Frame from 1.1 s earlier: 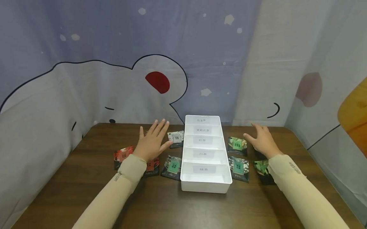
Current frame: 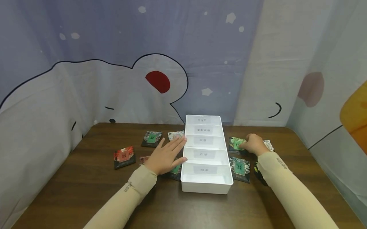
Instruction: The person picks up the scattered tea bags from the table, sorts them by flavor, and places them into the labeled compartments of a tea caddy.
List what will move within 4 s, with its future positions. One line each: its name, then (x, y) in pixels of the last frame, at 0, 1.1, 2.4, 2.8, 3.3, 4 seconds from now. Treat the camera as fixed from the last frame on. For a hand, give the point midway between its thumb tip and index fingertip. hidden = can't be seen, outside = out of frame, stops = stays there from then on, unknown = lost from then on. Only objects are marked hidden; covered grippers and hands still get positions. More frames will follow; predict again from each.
green and black tea bag: (238, 146) (234, 147) (235, 144) (235, 137) (235, 127) (231, 115)
right hand: (240, 142) (238, 147) (235, 140) (238, 135) (241, 125) (237, 114)

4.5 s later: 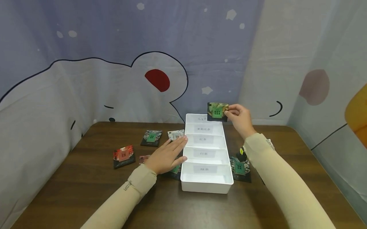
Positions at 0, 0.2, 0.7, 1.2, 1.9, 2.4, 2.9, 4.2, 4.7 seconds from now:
green and black tea bag: (217, 112) (214, 112) (211, 118) (211, 120) (209, 121) stops
right hand: (223, 110) (220, 111) (217, 117) (218, 121) (219, 125) (224, 129) (229, 144) (238, 166) (240, 162)

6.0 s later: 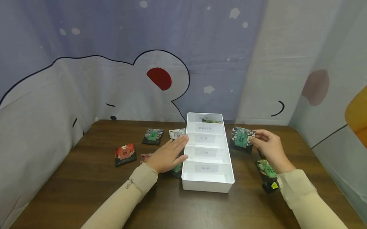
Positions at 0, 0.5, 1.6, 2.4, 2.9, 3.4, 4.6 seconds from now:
teal and black tea bag: (241, 140) (240, 130) (218, 119) (215, 128) (214, 132) stops
right hand: (247, 134) (247, 125) (226, 118) (222, 127) (221, 132) (221, 133) (252, 134)

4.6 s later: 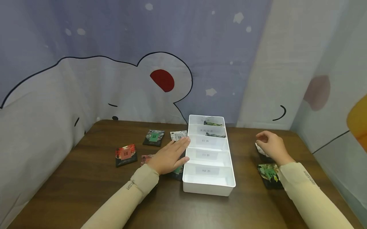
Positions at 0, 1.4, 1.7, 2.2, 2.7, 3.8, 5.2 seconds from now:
white and black tea bag: (261, 149) (266, 151) (266, 151) (262, 151) (258, 149) (246, 138) (229, 140)
right hand: (253, 138) (266, 152) (267, 149) (266, 147) (263, 146) (253, 136) (239, 140)

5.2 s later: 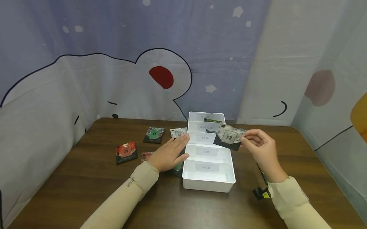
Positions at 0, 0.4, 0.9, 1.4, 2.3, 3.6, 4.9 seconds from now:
white and black tea bag: (229, 137) (221, 146) (218, 152) (218, 159) stops
right hand: (239, 137) (232, 142) (227, 149) (227, 157) (232, 155) (267, 156) unknown

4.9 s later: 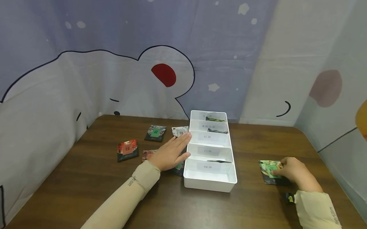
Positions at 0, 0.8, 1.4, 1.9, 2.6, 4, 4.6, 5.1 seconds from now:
green and black tea bag: hidden (270, 169) (264, 158) (257, 151) (250, 135) (227, 108) (218, 113) (215, 117)

